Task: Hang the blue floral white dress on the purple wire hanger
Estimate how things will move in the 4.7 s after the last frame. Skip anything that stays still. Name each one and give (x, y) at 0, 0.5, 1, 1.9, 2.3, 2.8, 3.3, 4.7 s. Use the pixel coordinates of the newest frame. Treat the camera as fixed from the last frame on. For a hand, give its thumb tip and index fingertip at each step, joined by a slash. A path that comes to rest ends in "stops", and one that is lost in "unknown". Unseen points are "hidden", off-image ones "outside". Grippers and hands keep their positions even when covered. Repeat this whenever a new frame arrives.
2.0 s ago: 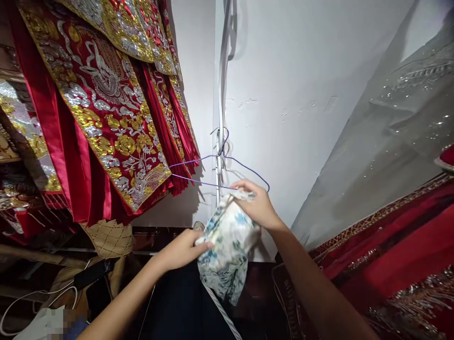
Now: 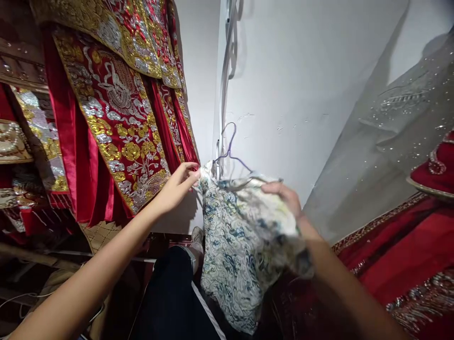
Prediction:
blue floral white dress: (241, 241) (189, 271) (226, 228) (206, 217) (221, 218) (219, 220) (216, 218) (221, 219)
purple wire hanger: (230, 164) (195, 208) (212, 152) (212, 173) stops
left hand: (199, 172)/(200, 167) (181, 212)/(189, 215) (189, 189)/(175, 168) (194, 222)/(197, 212) (217, 251)/(218, 244) (213, 253)/(214, 254) (213, 256)/(216, 259) (185, 223)/(182, 226)
right hand: (259, 184)/(247, 184) (238, 206)/(235, 195) (268, 159)/(263, 167) (214, 235)/(212, 233) (213, 249)/(216, 250) (213, 246)/(217, 247) (218, 230)/(222, 242) (215, 227)/(220, 238)

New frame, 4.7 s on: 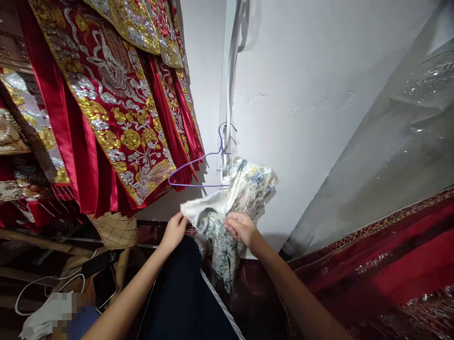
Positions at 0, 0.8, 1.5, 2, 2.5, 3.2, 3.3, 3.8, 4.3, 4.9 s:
blue floral white dress: (228, 210) (229, 235) (219, 222) (232, 218) (234, 221) (205, 283) (196, 283) (238, 218) (212, 218) (220, 219)
purple wire hanger: (217, 162) (217, 162) (231, 162) (225, 155) (221, 149) (195, 216) (195, 216) (253, 148) (226, 163) (226, 163)
left hand: (191, 213)/(189, 217) (212, 239)/(207, 244) (186, 178)/(192, 169) (182, 164)/(185, 160) (188, 163)/(187, 158) (227, 176)/(238, 182) (235, 174)/(249, 180) (207, 221)/(209, 212) (196, 241)/(194, 230) (202, 248)/(191, 235)
right hand: (222, 217)/(228, 228) (238, 184)/(233, 173) (246, 198)/(236, 190) (276, 176)/(275, 178) (300, 175)/(274, 173) (220, 222)/(226, 184) (220, 217)/(231, 182) (271, 182)/(284, 156) (243, 239)/(238, 236) (226, 246)/(227, 262)

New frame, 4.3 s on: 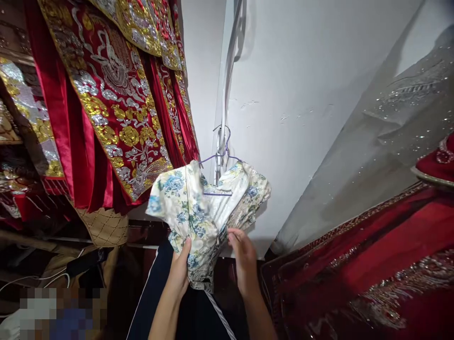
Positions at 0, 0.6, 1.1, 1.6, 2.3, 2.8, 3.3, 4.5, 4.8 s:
blue floral white dress: (206, 217) (213, 218) (219, 209) (220, 209) (228, 215) (229, 217) (224, 258) (217, 224) (212, 220)
purple wire hanger: (219, 163) (219, 163) (219, 163) (219, 163) (219, 163) (219, 163) (219, 163) (232, 166) (226, 168)
left hand: (189, 239)/(188, 229) (195, 246)/(184, 233) (221, 247)/(218, 240) (222, 253)/(222, 259) (216, 163)/(218, 164) (191, 207)/(189, 211) (233, 211)/(236, 215) (175, 186)/(171, 190) (189, 176)/(187, 178)
right hand: (234, 236)/(230, 234) (218, 243)/(219, 259) (220, 233)/(219, 246) (237, 180)/(233, 186) (231, 197)/(229, 204) (222, 239)/(221, 254) unknown

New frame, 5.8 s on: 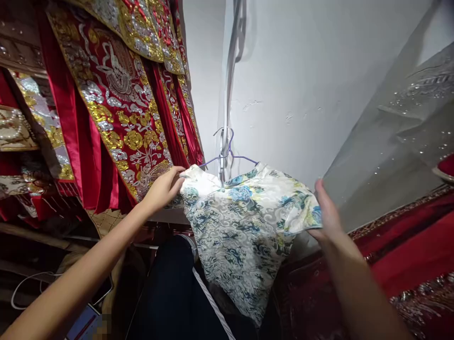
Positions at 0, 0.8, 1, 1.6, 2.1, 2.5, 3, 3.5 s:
blue floral white dress: (238, 231) (194, 284) (186, 267) (226, 221) (227, 214) (223, 213) (208, 209) (221, 208)
purple wire hanger: (228, 161) (200, 207) (200, 210) (211, 152) (221, 148) (217, 163) stops
left hand: (186, 178)/(188, 169) (200, 223)/(207, 223) (183, 221)/(193, 227) (188, 193)/(173, 176) (198, 190)/(180, 180) (202, 220)/(201, 220) (204, 243)/(202, 236) (217, 253)/(217, 248)
right hand: (300, 183)/(290, 183) (246, 275)/(233, 236) (250, 213)/(253, 187) (273, 161)/(272, 166) (288, 164)/(284, 166) (274, 218)/(278, 214) (212, 239)/(210, 250) (216, 249)/(215, 264)

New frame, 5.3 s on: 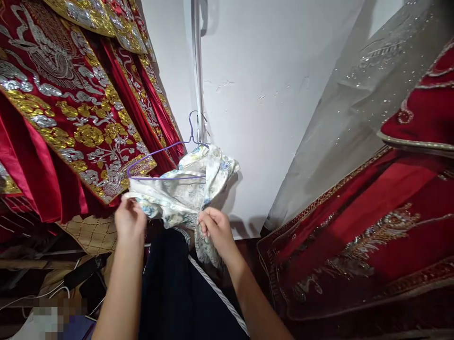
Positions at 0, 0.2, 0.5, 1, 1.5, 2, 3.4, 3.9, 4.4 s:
blue floral white dress: (192, 194) (204, 206) (213, 225) (207, 240) (199, 231) (201, 220) (210, 207) (208, 202) (205, 198)
purple wire hanger: (187, 153) (187, 153) (187, 153) (187, 153) (187, 153) (199, 156) (202, 150) (192, 146) (192, 145)
right hand: (202, 214)/(202, 224) (207, 228)/(208, 241) (221, 210)/(204, 213) (215, 201)/(210, 198) (221, 185)/(212, 182) (222, 186)/(214, 187) (242, 170)/(241, 153) unknown

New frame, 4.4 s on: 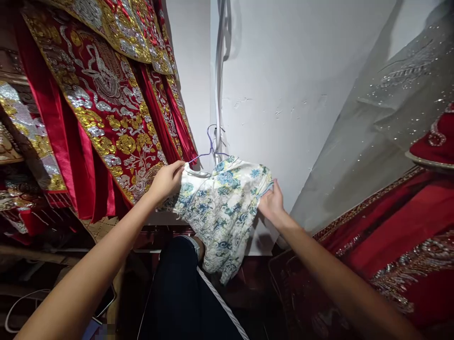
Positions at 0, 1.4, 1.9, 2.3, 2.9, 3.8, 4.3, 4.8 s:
blue floral white dress: (219, 208) (216, 202) (212, 218) (212, 218) (225, 208) (222, 210) (228, 218) (219, 204)
purple wire hanger: (211, 156) (225, 148) (223, 164) stops
left hand: (185, 169)/(188, 167) (195, 205)/(194, 203) (185, 242)/(186, 234) (190, 248)/(183, 237) (218, 254)/(219, 250) (232, 261)/(233, 267) (230, 180)/(231, 177) unknown
right hand: (265, 179)/(248, 177) (247, 178)/(254, 152) (223, 234)/(224, 240) (226, 238)/(225, 253) (221, 246)/(219, 258) (237, 178)/(232, 185) (232, 182)/(226, 191) (224, 238)/(221, 250)

